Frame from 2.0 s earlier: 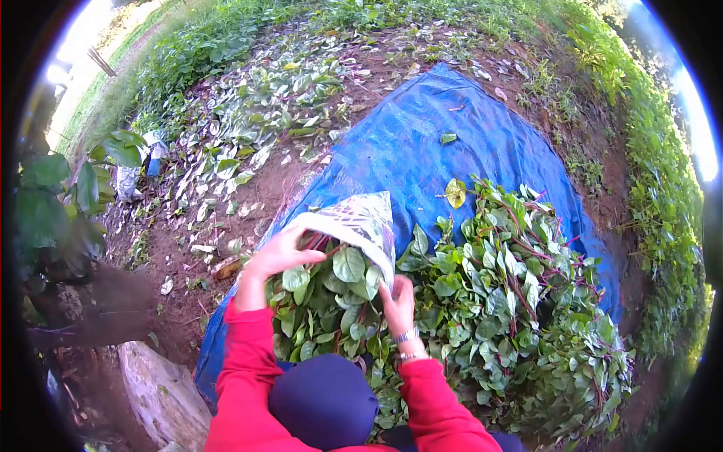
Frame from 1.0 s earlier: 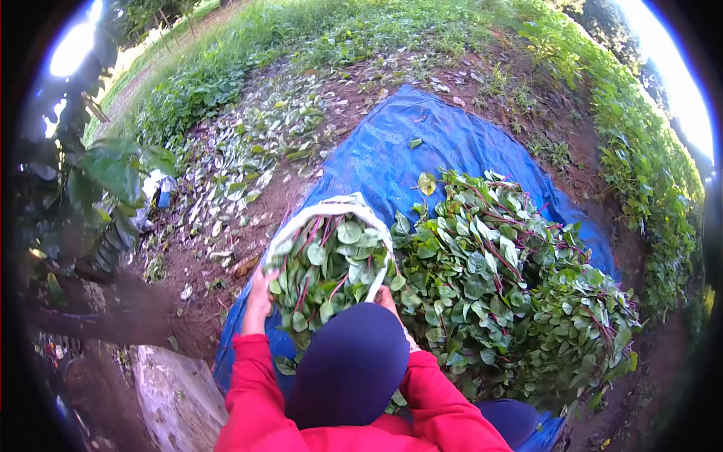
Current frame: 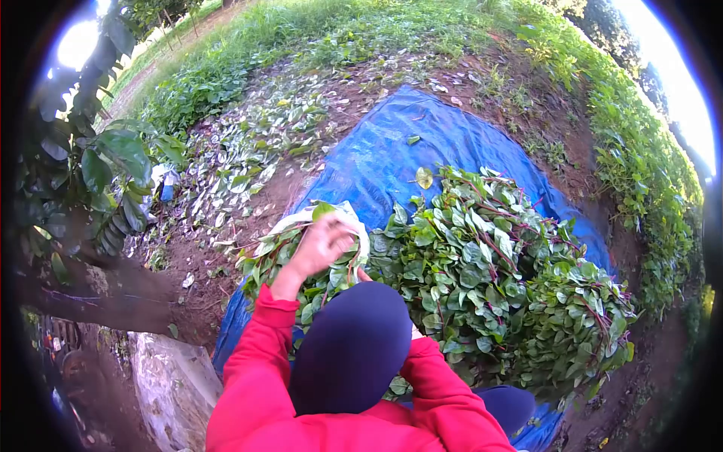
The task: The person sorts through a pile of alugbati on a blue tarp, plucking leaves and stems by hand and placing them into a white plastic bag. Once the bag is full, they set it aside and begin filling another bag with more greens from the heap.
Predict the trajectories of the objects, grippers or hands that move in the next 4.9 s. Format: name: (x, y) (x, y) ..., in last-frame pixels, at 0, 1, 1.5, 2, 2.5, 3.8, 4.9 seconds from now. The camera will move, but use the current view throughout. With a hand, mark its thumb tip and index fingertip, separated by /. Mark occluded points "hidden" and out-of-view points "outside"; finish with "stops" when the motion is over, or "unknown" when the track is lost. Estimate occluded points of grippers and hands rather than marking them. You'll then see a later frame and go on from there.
white plastic bag of greens: (311, 251) (317, 250) (320, 231) (358, 214) (343, 217) stops
left hand: (346, 245)/(347, 234) (310, 283)/(301, 272) (294, 197)/(294, 193) (407, 214)/(407, 193) (449, 306)/(430, 303) (464, 345)/(467, 340) (466, 352)/(469, 347)
right hand: (358, 296)/(361, 280) (357, 293)/(360, 274) (360, 259)/(364, 234) (457, 328)/(468, 302) (520, 415)/(517, 411) (555, 427)/(562, 422) (487, 375)/(494, 361)

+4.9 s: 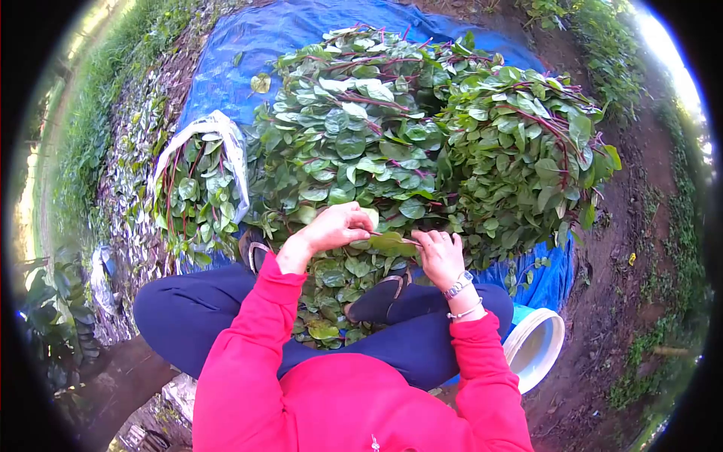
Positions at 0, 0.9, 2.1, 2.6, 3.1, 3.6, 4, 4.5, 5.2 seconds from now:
small bunch of red alugbati stems: (391, 243) (357, 292) (330, 262) (337, 263) (337, 260) (340, 256) (344, 280) (338, 274) (337, 280)
leafy clump of alugbati vines: hidden hidden hidden hidden hidden hidden (377, 184) (397, 173) (378, 186)
left hand: (367, 238)/(369, 230) (311, 216)/(296, 220) (258, 234)/(255, 234) (253, 231)/(256, 227) (249, 228)/(248, 226) (350, 224)/(360, 195) (347, 202)/(363, 185) (368, 184)/(371, 168) (306, 142)/(300, 120)
right hand: (421, 250)/(419, 230) (381, 308)/(384, 305) (351, 281)/(352, 271) (357, 280)/(357, 271) (358, 286)/(355, 277) (363, 260)/(366, 241) (359, 288)/(350, 278) (362, 282)/(352, 271) (361, 288)/(351, 278)

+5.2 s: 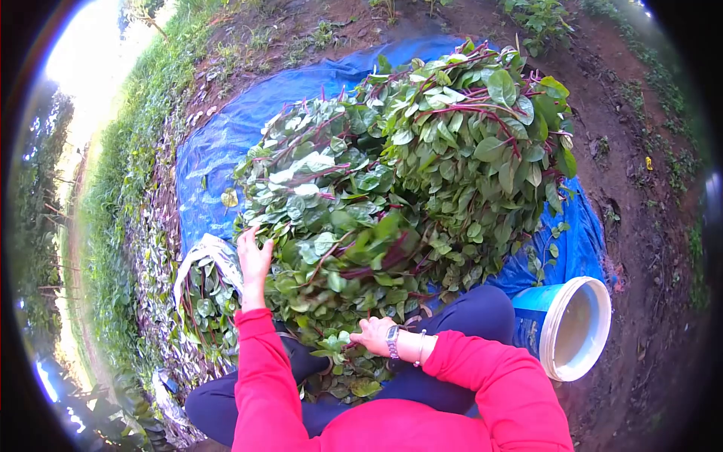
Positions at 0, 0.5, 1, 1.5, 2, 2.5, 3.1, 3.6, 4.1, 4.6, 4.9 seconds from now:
small bunch of red alugbati stems: (341, 344) (354, 348) (345, 340) (346, 315) (337, 324) (354, 320) (354, 301) (358, 311) (352, 308) (353, 305) (347, 312)
leafy clump of alugbati vines: (345, 251) (360, 270) (342, 214) (319, 219) (303, 233) stops
left hand: (269, 242)/(256, 227) (355, 290)/(357, 253) (297, 242)/(287, 209) (310, 253)/(306, 240) (304, 283)/(302, 269) (336, 304)/(345, 292) (338, 281)/(339, 267) (338, 252)/(337, 244) (355, 290)/(356, 284) (342, 280)/(344, 273) (329, 273)/(325, 270)
right hand: (364, 344)/(354, 338) (365, 350)/(361, 346) (359, 340)/(355, 336) (363, 323)/(352, 317) (375, 326)/(343, 319) (377, 309)/(374, 306) (374, 295)/(357, 273) (377, 307)/(375, 303) (370, 300)/(368, 292) (366, 288)/(365, 281) (370, 301)/(365, 293)

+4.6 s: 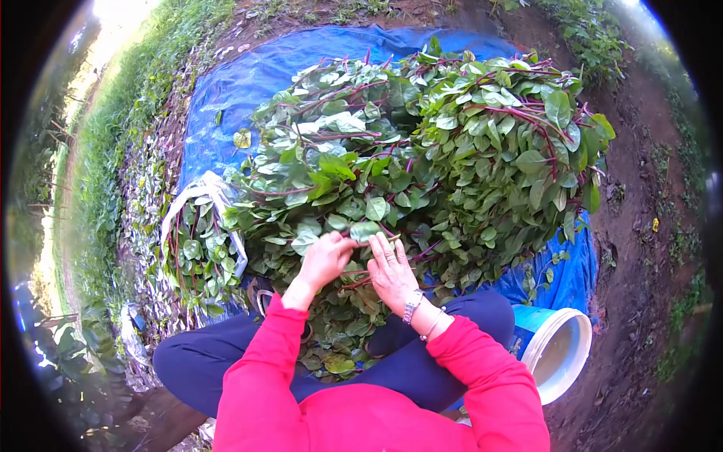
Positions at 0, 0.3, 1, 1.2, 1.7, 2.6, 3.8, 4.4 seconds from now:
small bunch of red alugbati stems: (357, 280) (346, 286) (349, 291) (350, 295) (355, 300) (350, 310) (344, 296) (341, 290)
left hand: (350, 252)/(354, 245) (336, 241)/(332, 237) (270, 248)/(265, 237) (299, 236)/(301, 229) (357, 236)/(354, 229) (372, 255)/(367, 248) (343, 275)/(348, 272) (318, 291)/(328, 285)
right hand: (375, 265)/(375, 259) (373, 280)/(370, 271) (375, 285)/(375, 282) (373, 288)/(374, 285) (375, 293)/(375, 290) (362, 310)/(363, 305) (367, 285)/(364, 277) (364, 283)/(365, 279)

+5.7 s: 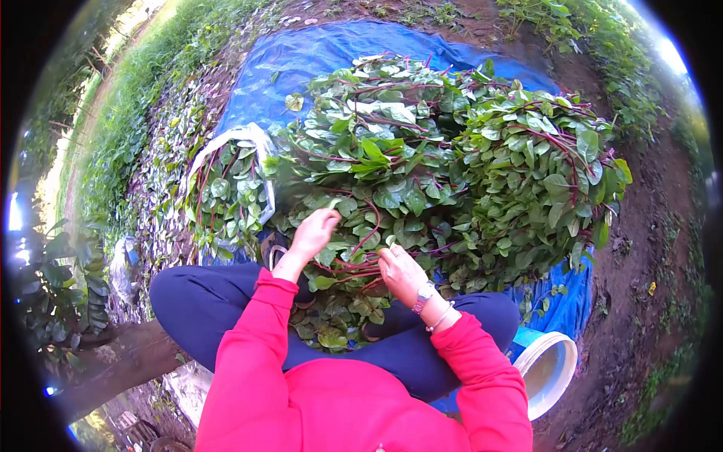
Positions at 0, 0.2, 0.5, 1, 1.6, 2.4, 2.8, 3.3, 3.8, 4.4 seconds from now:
small bunch of red alugbati stems: (361, 269) (359, 272) (357, 277) (353, 281) (363, 275) (360, 268) (373, 269) stops
left hand: (336, 220)/(337, 216) (377, 248)/(390, 237) (346, 238)/(344, 237) (362, 257)/(367, 254) (374, 222)/(386, 219) (332, 255)/(346, 247) (359, 227)/(358, 211) (366, 232)/(352, 229) (374, 243)/(363, 234) (351, 213)/(351, 209)
right hand: (386, 269)/(387, 265) (381, 271)/(381, 264) (379, 279)/(379, 275) (374, 282)/(373, 278) (378, 277)/(378, 272) (385, 266)/(383, 261) (393, 267)/(388, 251) (395, 257)/(395, 249) (397, 271)/(391, 256) (392, 262)/(383, 239)

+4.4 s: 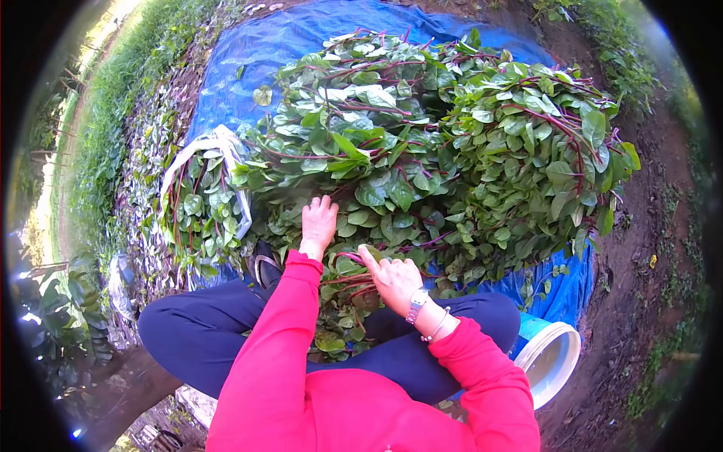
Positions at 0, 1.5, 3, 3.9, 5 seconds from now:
small bunch of red alugbati stems: (356, 278) (364, 293) (363, 300) (373, 295) (359, 287)
handful of thick purple alugbati stalks: hidden hidden hidden (385, 210) (323, 193)
left hand: (332, 215)/(333, 209) (357, 277)/(370, 266) (387, 274)/(390, 270) (378, 221)/(395, 196) (371, 210)/(361, 197)
right hand: (379, 271)/(367, 248) (384, 290)/(384, 279) (384, 299)/(384, 293) (392, 286)/(394, 279) (384, 285)/(384, 280)

